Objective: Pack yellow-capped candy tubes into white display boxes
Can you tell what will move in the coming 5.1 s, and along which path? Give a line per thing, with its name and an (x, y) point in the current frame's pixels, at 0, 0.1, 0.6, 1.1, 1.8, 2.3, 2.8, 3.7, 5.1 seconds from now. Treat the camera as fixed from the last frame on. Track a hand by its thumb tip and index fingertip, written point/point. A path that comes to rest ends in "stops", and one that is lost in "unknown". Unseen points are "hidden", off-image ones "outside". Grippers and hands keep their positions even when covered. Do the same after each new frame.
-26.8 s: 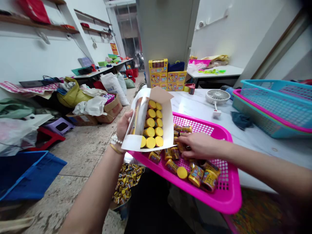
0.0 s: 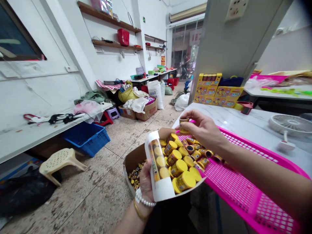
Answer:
yellow-capped candy tube: hidden hidden hidden (203, 152) (202, 145) (185, 174) (182, 183) (182, 184) (181, 186)
left hand: (150, 159)/(167, 154) (150, 160)/(166, 154) (151, 160)/(166, 154) (153, 160)/(162, 155) (154, 159)/(163, 153) (154, 160)/(162, 155) (154, 158)/(162, 152) (152, 157)/(163, 150) (154, 158)/(160, 149)
right hand: (179, 125)/(179, 121) (179, 127)/(176, 116) (179, 133)/(178, 128) (206, 160)/(197, 153) (205, 153)/(197, 146) (188, 183)/(183, 180) (213, 169)/(212, 174) unknown

